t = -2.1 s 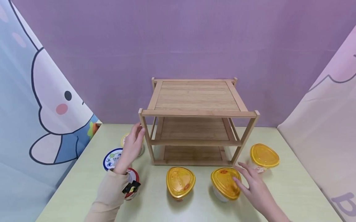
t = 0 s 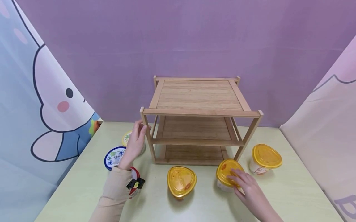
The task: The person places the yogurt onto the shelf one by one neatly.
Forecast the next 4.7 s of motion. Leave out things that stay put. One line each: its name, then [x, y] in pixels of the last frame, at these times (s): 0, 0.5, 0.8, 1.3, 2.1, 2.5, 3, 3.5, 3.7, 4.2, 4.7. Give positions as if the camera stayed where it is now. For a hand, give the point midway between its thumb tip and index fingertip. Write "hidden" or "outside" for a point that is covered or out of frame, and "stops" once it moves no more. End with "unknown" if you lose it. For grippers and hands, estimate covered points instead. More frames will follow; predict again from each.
right hand: [229, 184] [233, 180] [227, 178] [221, 178] [225, 180] [229, 183] [235, 181] [237, 179] [238, 177] [224, 172] [220, 170]

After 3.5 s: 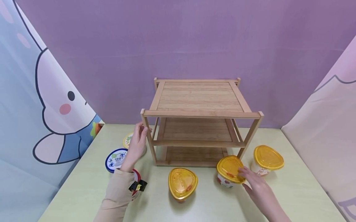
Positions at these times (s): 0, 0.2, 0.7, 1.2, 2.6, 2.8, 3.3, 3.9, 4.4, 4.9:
right hand: [238, 181] [239, 179] [225, 174] [221, 172] [232, 179] [231, 179] [224, 174] [228, 176] [232, 179] [236, 180]

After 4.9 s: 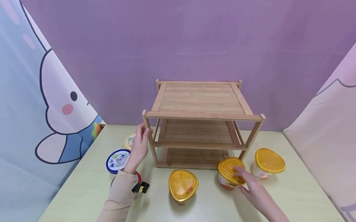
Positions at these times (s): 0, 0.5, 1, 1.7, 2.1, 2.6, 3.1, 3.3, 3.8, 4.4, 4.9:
peach yogurt cup with orange lid: [231, 174] [231, 173] [232, 173] [231, 173] [231, 173] [231, 174] [232, 172] [233, 169] [229, 156] [214, 142] [208, 124]
right hand: [236, 183] [235, 181] [230, 176] [229, 174] [229, 174] [229, 175] [232, 174] [232, 169] [230, 155] [219, 142] [213, 124]

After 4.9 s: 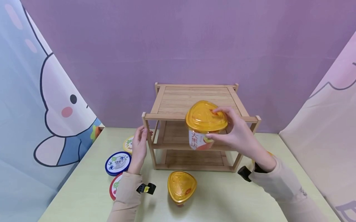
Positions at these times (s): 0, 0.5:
peach yogurt cup with orange lid: [205, 125] [193, 103]
right hand: [210, 125] [197, 99]

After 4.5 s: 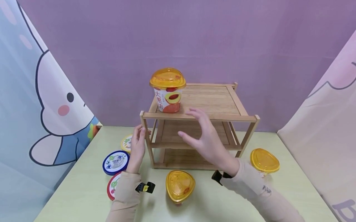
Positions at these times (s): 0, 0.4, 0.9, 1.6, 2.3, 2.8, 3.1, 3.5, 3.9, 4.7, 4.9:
right hand: [181, 123] [179, 146] [179, 162] [177, 176] [173, 186] [172, 188] [173, 188] [176, 188] [178, 187] stops

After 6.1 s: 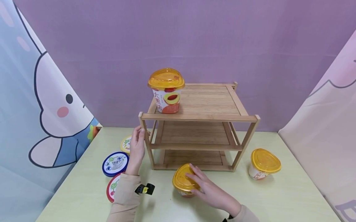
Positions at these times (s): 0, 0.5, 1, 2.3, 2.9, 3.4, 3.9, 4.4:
peach yogurt cup with orange lid: [186, 181] [187, 180] [187, 180] [188, 180] [194, 174] [202, 163] [215, 147] [227, 128]
right hand: [187, 183] [187, 182] [187, 182] [188, 182] [195, 172] [204, 163] [218, 145] [234, 123]

